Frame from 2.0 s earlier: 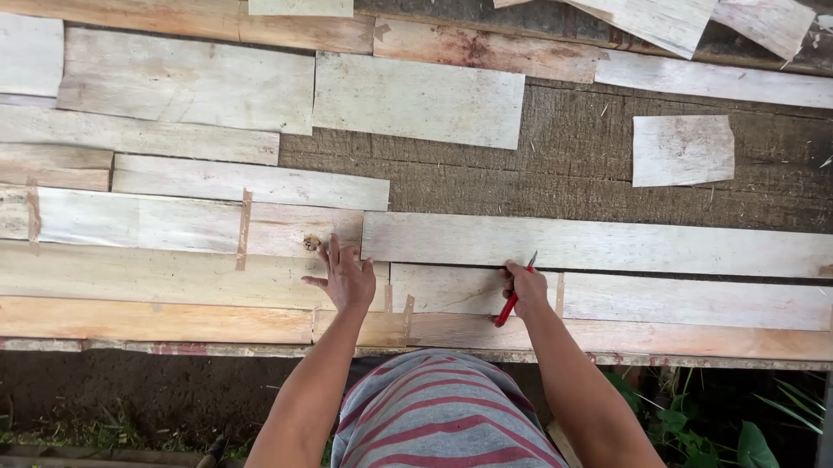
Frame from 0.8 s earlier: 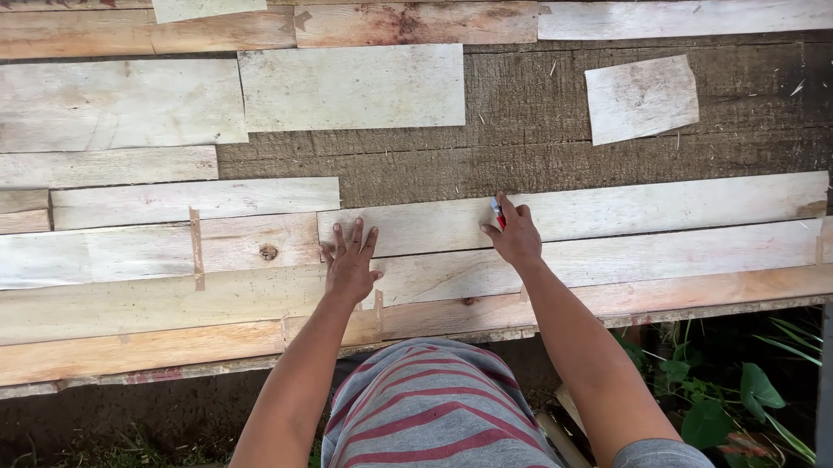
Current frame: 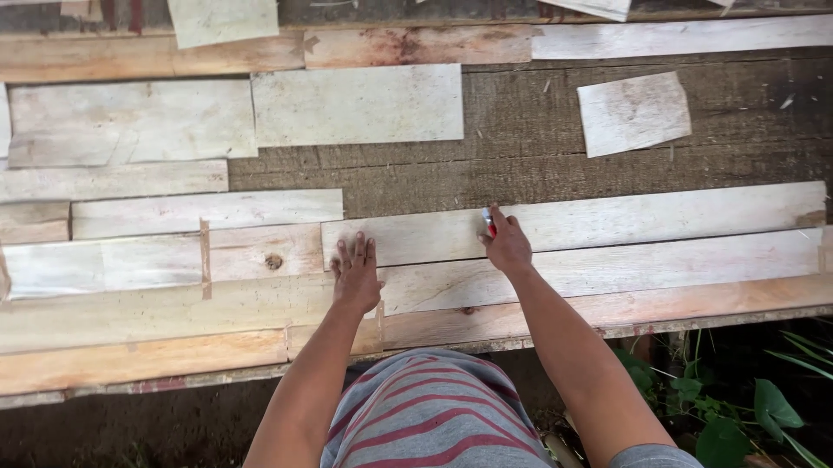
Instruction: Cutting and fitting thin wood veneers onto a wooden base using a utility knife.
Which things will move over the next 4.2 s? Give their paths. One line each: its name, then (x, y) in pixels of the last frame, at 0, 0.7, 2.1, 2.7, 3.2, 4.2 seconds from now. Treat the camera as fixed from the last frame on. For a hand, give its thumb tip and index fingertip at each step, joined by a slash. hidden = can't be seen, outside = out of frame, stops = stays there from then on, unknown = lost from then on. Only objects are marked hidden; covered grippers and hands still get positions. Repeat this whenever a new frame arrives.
red utility knife: (491, 227) (513, 300) (581, 330) (637, 327) (636, 280) (653, 249)
long pale veneer strip: (573, 225) (555, 227) (548, 222) (548, 222) (548, 222) (568, 226)
left hand: (381, 283)/(370, 241) (395, 301)/(389, 260) (508, 310)/(496, 270) (527, 304)/(512, 259) (530, 306)/(514, 262) (539, 236)/(535, 201)
right hand: (480, 237)/(493, 206) (498, 305)/(515, 285) (571, 332)/(580, 315) (627, 324)/(631, 307) (622, 275)/(624, 267) (640, 243)/(634, 242)

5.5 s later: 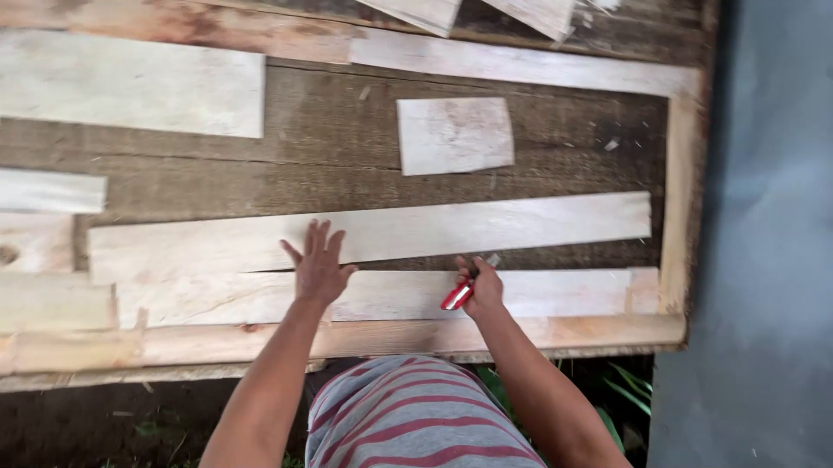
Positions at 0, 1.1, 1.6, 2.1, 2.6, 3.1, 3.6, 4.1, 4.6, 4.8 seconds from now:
red utility knife: (463, 290) (485, 242) (490, 260) (467, 258) (463, 256) (462, 244) (466, 234) stops
long pale veneer strip: (375, 234) (404, 235) (395, 247) (371, 246) (368, 246) (363, 247) (376, 248) (372, 245) (378, 248) (381, 251)
left hand: (353, 268)/(342, 233) (359, 264)/(376, 212) (357, 275)/(375, 224) (339, 270)/(357, 222) (341, 268)/(352, 223) (341, 239)/(347, 224) (344, 230)/(346, 221) (343, 228)/(347, 221) (363, 263)/(356, 220) (363, 276)/(361, 225)
right hand: (475, 260)/(471, 261) (462, 249)/(487, 221) (469, 249)/(492, 243) (448, 270)/(466, 234) (448, 270)/(458, 230) (452, 258)/(458, 222) (456, 243)/(465, 221) (454, 235)/(465, 222) (456, 235)/(467, 227) (457, 237)/(470, 229)

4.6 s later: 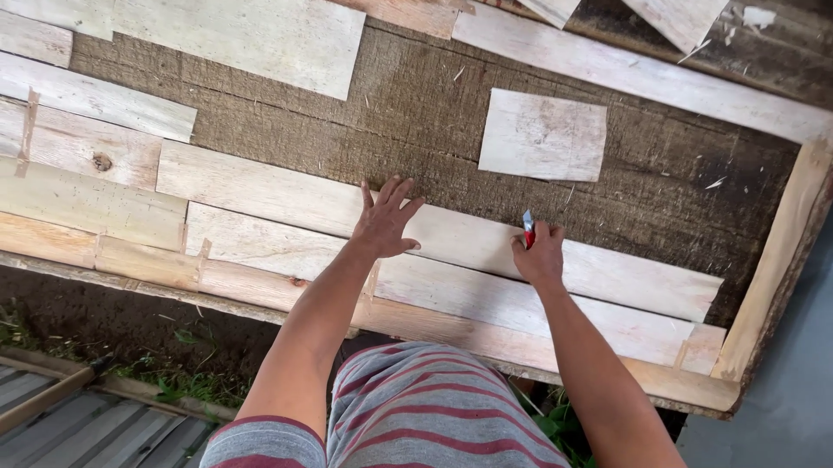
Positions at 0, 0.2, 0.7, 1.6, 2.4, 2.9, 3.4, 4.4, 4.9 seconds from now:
red utility knife: (528, 237) (530, 238) (526, 237) (521, 252) (520, 249) (520, 248) (536, 233) (529, 208) (511, 190)
long pale veneer strip: (433, 233) (437, 236) (433, 232) (431, 231) (434, 234) (429, 230) (433, 231) outside (306, 64)
left hand: (419, 246)/(421, 202) (416, 260)/(425, 208) (412, 257)/(422, 206) (409, 257)/(421, 204) (408, 238)/(407, 195) (397, 232)/(396, 194) (423, 217)/(411, 198) (463, 10)/(468, 16) (401, 157)/(396, 149)
right hand: (517, 238)/(531, 233) (518, 241)/(533, 237) (515, 239)/(530, 229) (513, 250)/(526, 230) (512, 251)/(525, 229) (511, 252)/(525, 230) (526, 232)/(539, 232) (516, 181)/(527, 157) (475, 206)/(516, 152)

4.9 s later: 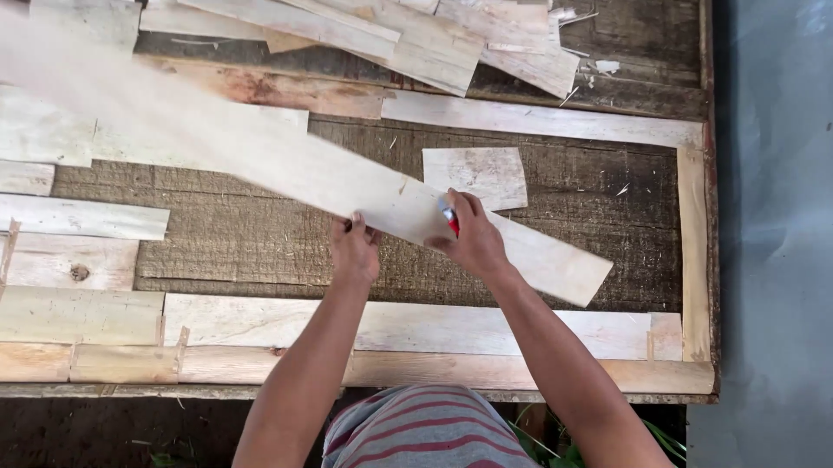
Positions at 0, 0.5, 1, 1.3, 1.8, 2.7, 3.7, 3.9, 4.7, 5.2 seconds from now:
red utility knife: (453, 224) (447, 264) (461, 276) (473, 277) (487, 279) (495, 282) (504, 282) (505, 281) (506, 259) (507, 256)
long pale veneer strip: (267, 156) (293, 246) (349, 269) (365, 270) (369, 273) (370, 275) (388, 278) (386, 278) (380, 277) (378, 273)
left hand: (357, 215)/(353, 211) (389, 278)/(386, 279) (344, 296)/(337, 256) (328, 290)/(349, 252) (333, 290)/(357, 253) (357, 263)/(349, 255) (371, 264)/(365, 250) stops
right hand: (426, 243)/(450, 193) (443, 297)/(442, 234) (457, 305)/(455, 252) (469, 305)/(467, 251) (492, 299)/(482, 255) (488, 298)/(491, 259) (498, 299)/(501, 262) (499, 299)/(502, 262) (494, 268)/(509, 263) (497, 263)/(509, 259)

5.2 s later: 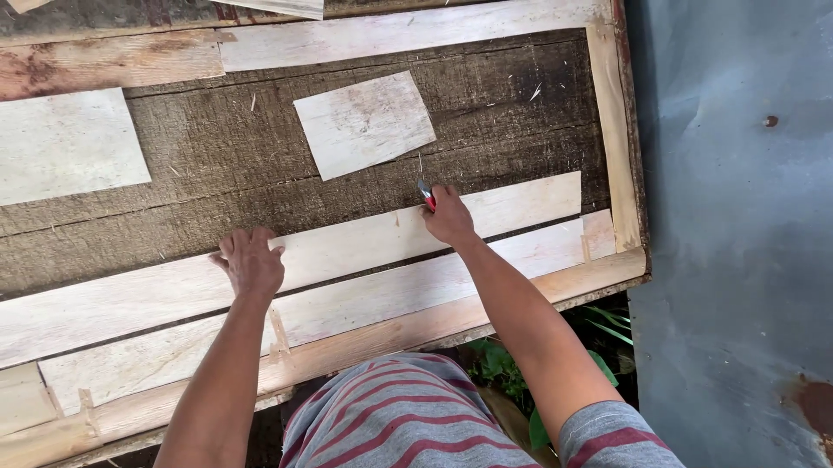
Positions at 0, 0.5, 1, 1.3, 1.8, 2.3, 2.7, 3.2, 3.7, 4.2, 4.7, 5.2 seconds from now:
red utility knife: (429, 200) (435, 206) (440, 199) (442, 197) (436, 213) (435, 251) (439, 256) (450, 263) (447, 272) (500, 230) (512, 217) (518, 216)
long pale veneer strip: (293, 260) (337, 252) (329, 252) (328, 249) (319, 253) (297, 260) (306, 262) (316, 260) (322, 256) (305, 265) (335, 251) (352, 253)
left hand: (278, 248)/(270, 239) (290, 248)/(280, 233) (281, 268)/(264, 239) (282, 268)/(267, 239) (284, 271)/(262, 238) (309, 288)/(266, 240) (315, 290)/(272, 244) (320, 290)/(276, 246) (348, 295)/(324, 260) (347, 299)/(355, 258) (359, 298)/(379, 255) (383, 292)/(386, 255)
right hand: (420, 211)/(433, 203) (428, 212)/(439, 208) (431, 207)/(445, 203) (433, 205)/(446, 199) (430, 220)/(439, 209) (417, 262)/(434, 221) (419, 265)/(436, 224) (428, 286)/(440, 234) (428, 290)/(440, 241) (478, 249)/(501, 197) (492, 243)/(509, 189) (498, 250)/(512, 192)

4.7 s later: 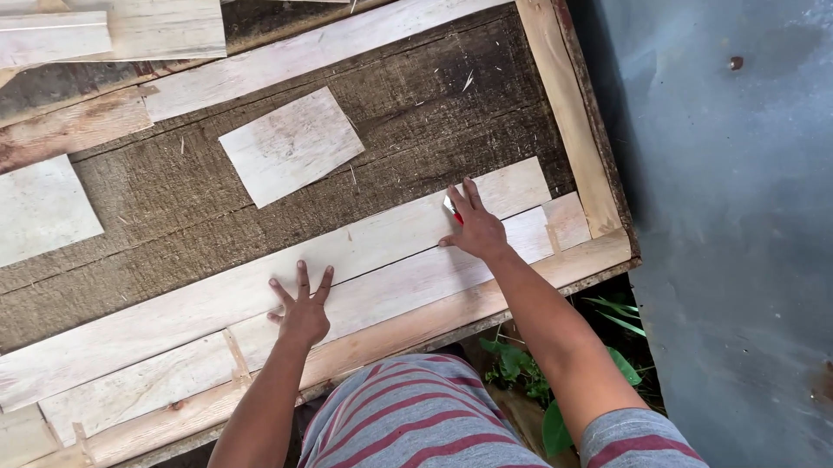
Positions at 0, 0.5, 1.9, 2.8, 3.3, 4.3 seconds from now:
red utility knife: (457, 216) (462, 214) (312, 307) (268, 343) (348, 209) (303, 239)
long pale veneer strip: (280, 273) (298, 273) (302, 258) (300, 271) stops
small stained veneer rectangle: (290, 146) (290, 146) (290, 146) (290, 146) (290, 146) (218, 241)
left hand: (311, 316)/(329, 272) (333, 308)/(334, 271) (271, 335)/(259, 306) (158, 398)/(144, 370) (215, 249)/(209, 230) (172, 269)/(166, 261)
right hand: (438, 246)/(451, 187) (444, 253)/(454, 189) (310, 326)/(294, 280) (252, 352)/(257, 307) (333, 205)/(348, 171) (279, 232)/(284, 224)

